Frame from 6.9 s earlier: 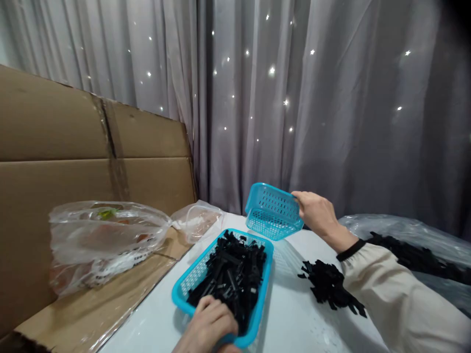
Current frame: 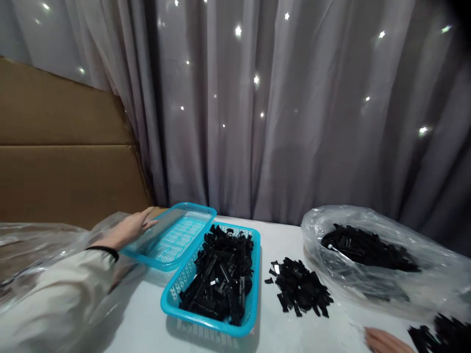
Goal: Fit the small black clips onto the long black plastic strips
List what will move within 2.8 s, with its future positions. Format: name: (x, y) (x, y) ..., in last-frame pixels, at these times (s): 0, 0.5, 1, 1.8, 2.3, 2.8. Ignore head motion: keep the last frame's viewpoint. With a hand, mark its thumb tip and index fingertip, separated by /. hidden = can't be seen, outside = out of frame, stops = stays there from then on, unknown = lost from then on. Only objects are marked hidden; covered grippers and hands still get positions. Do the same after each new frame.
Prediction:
blue basket full of black parts: (217, 277) (222, 265) (242, 255) (243, 264) stops
left hand: (160, 219)/(158, 215) (223, 310)/(230, 314) (254, 298)/(255, 295) unknown

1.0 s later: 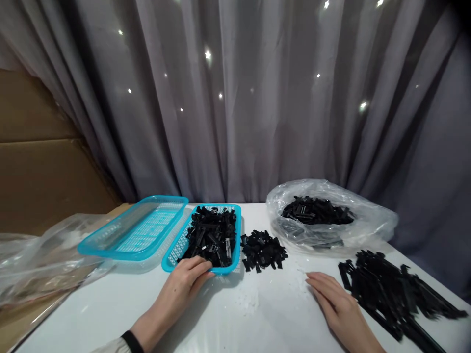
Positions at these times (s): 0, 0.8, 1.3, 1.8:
blue basket full of black parts: (207, 239) (200, 247) stops
right hand: (315, 290)/(306, 283) (267, 283)/(255, 279) (222, 264)/(217, 251) (246, 273)/(239, 258)

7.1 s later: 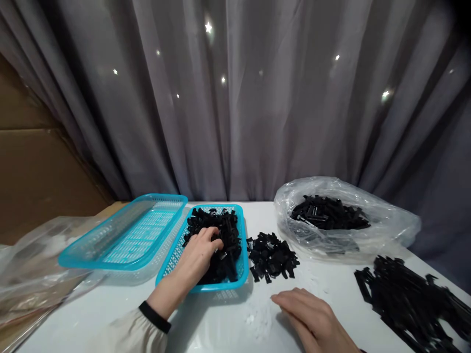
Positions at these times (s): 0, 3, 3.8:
left hand: (209, 248)/(223, 250) (241, 286)/(244, 280) (214, 265)/(221, 268)
right hand: (292, 310)/(273, 304) (407, 272)/(402, 266) (327, 275)/(318, 267)

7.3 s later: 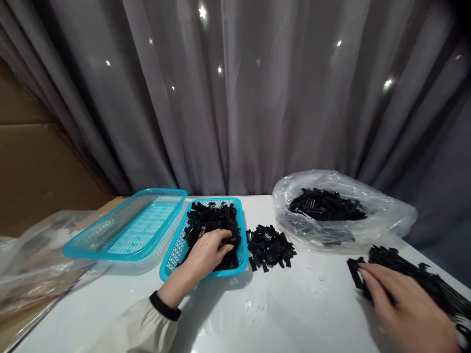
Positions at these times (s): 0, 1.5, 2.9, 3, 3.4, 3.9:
long black plastic strip: (231, 240) (269, 298) (260, 325) (259, 326) (256, 318) (257, 322)
small white plastic insert: hidden hidden hidden hidden (269, 299) (260, 314)
left hand: (228, 244)/(232, 237) (270, 283)/(268, 288) unknown

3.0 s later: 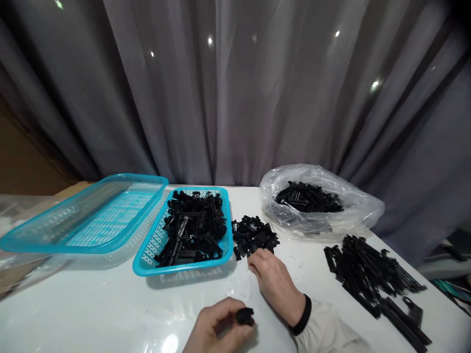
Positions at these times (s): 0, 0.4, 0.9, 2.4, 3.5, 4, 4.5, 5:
long black plastic strip: (240, 319) (237, 311) (238, 315) (237, 307) (236, 307) (236, 307) (234, 318) (232, 302)
small white plastic insert: hidden (252, 291) (241, 307) (236, 304) (236, 303) (236, 302) (235, 300) (234, 297)
left hand: (251, 322)/(248, 324) (248, 316)/(247, 317) (250, 314)/(250, 318) (245, 307)/(244, 309) (245, 312)/(244, 316) (246, 315)/(245, 316) (245, 312)/(244, 322) (240, 305)/(240, 308)
right hand: (256, 264)/(250, 270) (254, 289)/(252, 295) (249, 307)/(240, 314) (287, 259)/(282, 263) (256, 297)/(243, 284) (257, 302)/(242, 284) (252, 321)/(233, 308) (255, 260)/(251, 263)

